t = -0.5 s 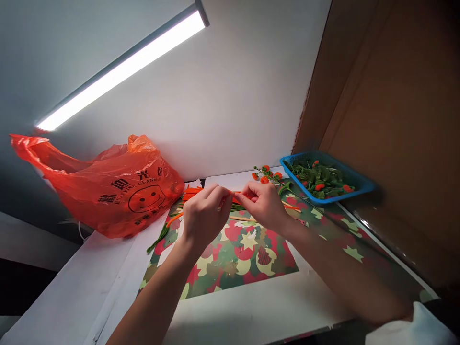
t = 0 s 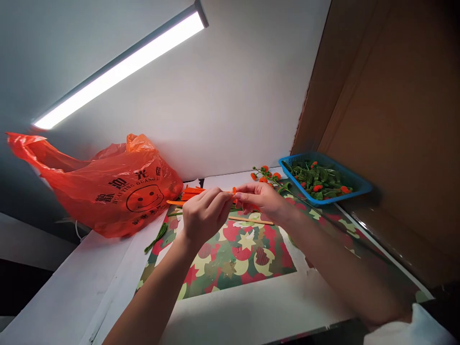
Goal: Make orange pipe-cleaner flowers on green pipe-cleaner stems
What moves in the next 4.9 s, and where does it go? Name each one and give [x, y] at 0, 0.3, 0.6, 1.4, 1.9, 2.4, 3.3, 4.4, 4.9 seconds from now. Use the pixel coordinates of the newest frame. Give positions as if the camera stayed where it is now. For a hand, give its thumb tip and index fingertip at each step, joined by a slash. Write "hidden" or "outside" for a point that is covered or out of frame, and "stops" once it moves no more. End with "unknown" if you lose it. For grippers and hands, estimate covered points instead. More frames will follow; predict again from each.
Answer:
long orange pipe cleaner: [234, 192] [233, 193] [231, 195] [228, 202] [226, 198] [229, 193] [228, 193] [240, 199] [235, 197]
left hand: [231, 197]/[231, 201] [230, 194]/[228, 202] [230, 194]/[220, 207] [223, 200]/[220, 207] [222, 198]/[216, 207] [223, 200]/[222, 203] [222, 199]/[226, 199] [229, 205]/[238, 205] [231, 200]/[228, 205]
right hand: [233, 196]/[232, 197] [232, 197]/[236, 194] [238, 201]/[232, 207] [228, 210]/[228, 206] [230, 201]/[231, 206] [227, 201]/[228, 201] [237, 198]/[232, 201] [239, 200]/[246, 205] [240, 199]/[244, 206]

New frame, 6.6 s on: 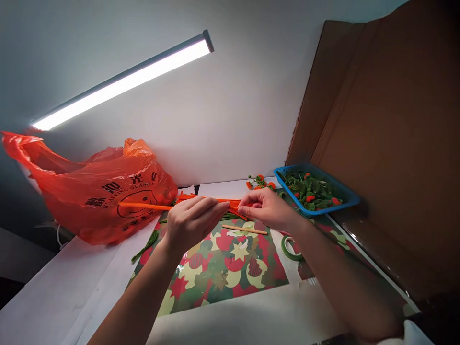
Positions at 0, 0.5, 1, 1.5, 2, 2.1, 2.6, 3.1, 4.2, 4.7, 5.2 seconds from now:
long orange pipe cleaner: [234, 209] [232, 206] [232, 208] [231, 214] [226, 203] [227, 203] [231, 201] [227, 207] [230, 207] [233, 203] [234, 208]
left hand: [222, 209]/[227, 209] [224, 206]/[222, 209] [218, 214]/[224, 209] [224, 216]/[223, 218] [223, 205]/[215, 214] [221, 203]/[219, 210] [221, 206]/[227, 207] [225, 209]/[219, 216] [228, 209]/[223, 215] [224, 204]/[226, 205] [217, 206]/[227, 208]
right hand: [236, 210]/[238, 214] [237, 213]/[235, 215] [234, 212]/[236, 217] [232, 220]/[237, 226] [233, 205]/[232, 208] [233, 201]/[233, 208] [233, 203]/[233, 203] [239, 207]/[231, 213] [240, 204]/[237, 209] [238, 207]/[239, 212] [235, 216]/[241, 220]

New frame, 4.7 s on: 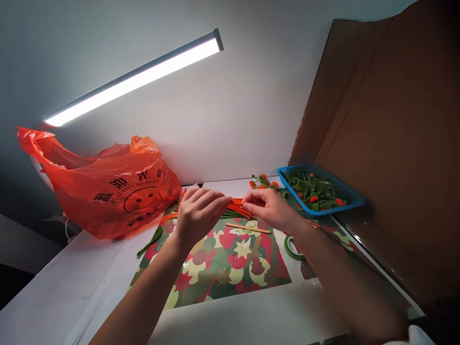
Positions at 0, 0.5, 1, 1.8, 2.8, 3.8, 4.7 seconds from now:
left hand: [228, 202]/[231, 202] [222, 204]/[232, 205] [228, 201]/[228, 205] [235, 208]/[228, 216] [234, 212]/[230, 212] [231, 211]/[222, 221] [231, 208]/[229, 208]

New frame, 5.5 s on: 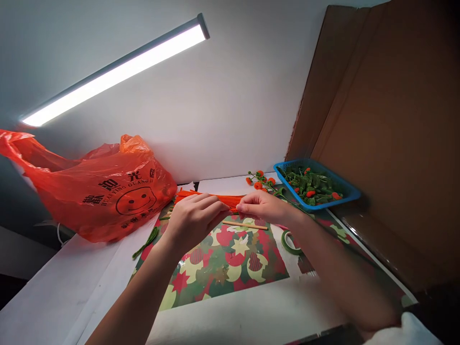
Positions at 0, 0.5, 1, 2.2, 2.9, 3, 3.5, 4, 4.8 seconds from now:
long orange pipe cleaner: [234, 209] [234, 209] [233, 208] [231, 204] [233, 216] [234, 221] [235, 204] [237, 212] [234, 220]
left hand: [230, 211]/[225, 212] [232, 214]/[228, 216] [227, 210]/[227, 216] [230, 207]/[221, 219] [234, 219]/[225, 225] [236, 223]/[227, 231] [230, 207]/[223, 215] [230, 212]/[233, 214] [230, 218]/[228, 224]
right hand: [234, 208]/[242, 220] [230, 205]/[249, 220] [227, 205]/[245, 217] [231, 201]/[239, 210] [234, 214]/[242, 217] [237, 217]/[242, 223] [239, 198]/[239, 204] [239, 215]/[243, 224] [236, 223]/[238, 231]

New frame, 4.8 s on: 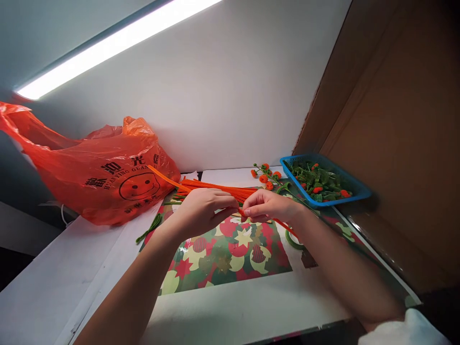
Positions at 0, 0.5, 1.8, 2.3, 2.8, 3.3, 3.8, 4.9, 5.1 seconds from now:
long orange pipe cleaner: [241, 211] [239, 212] [234, 215] [235, 217] [240, 194] [237, 195] [239, 195] stops
left hand: [236, 209]/[234, 215] [235, 209]/[232, 214] [229, 217]/[223, 227] [231, 219]/[227, 227] [237, 186]/[243, 189] [238, 187]/[236, 201] [241, 191]/[243, 197] [243, 193]/[238, 204] [243, 195]/[235, 206]
right hand: [243, 215]/[245, 222] [241, 213]/[242, 224] [242, 228]/[244, 234] [240, 229]/[238, 236] [241, 191]/[240, 198] [239, 196]/[237, 202] [241, 199]/[244, 204] [243, 202]/[249, 206] [243, 204]/[250, 207]

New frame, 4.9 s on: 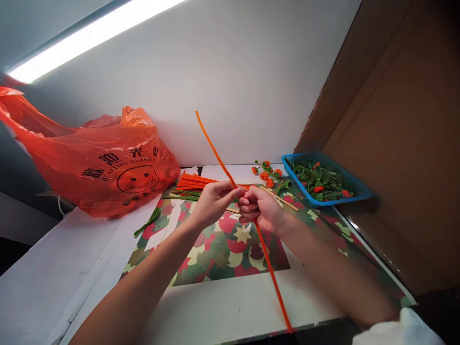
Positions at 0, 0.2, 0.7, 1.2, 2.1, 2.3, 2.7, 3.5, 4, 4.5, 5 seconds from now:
long orange pipe cleaner: [241, 192] [242, 193] [239, 191] [236, 189] [240, 195] [243, 194] [264, 199] [258, 184] [254, 189] stops
short thick wooden stick: [244, 214] [244, 214] [244, 214] [244, 214] [244, 214] [244, 214] [244, 214] [244, 214] [238, 200] [238, 172] [229, 180]
left hand: [244, 190]/[238, 200] [244, 191]/[235, 203] [242, 187]/[242, 196] [237, 184]/[233, 193] [243, 188]/[242, 192] [241, 188]/[241, 191] [196, 172]/[198, 176] [233, 207]/[240, 202] [234, 203]/[230, 205] [236, 186]/[234, 186] [230, 189]/[229, 190]
right hand: [243, 198]/[250, 202] [243, 201]/[250, 204] [241, 191]/[242, 202] [236, 190]/[238, 204] [245, 200]/[247, 206] [249, 200]/[253, 209] [273, 202]/[284, 209] [253, 186]/[258, 198] [251, 187]/[258, 200] [252, 184]/[258, 197] [253, 190]/[258, 202]

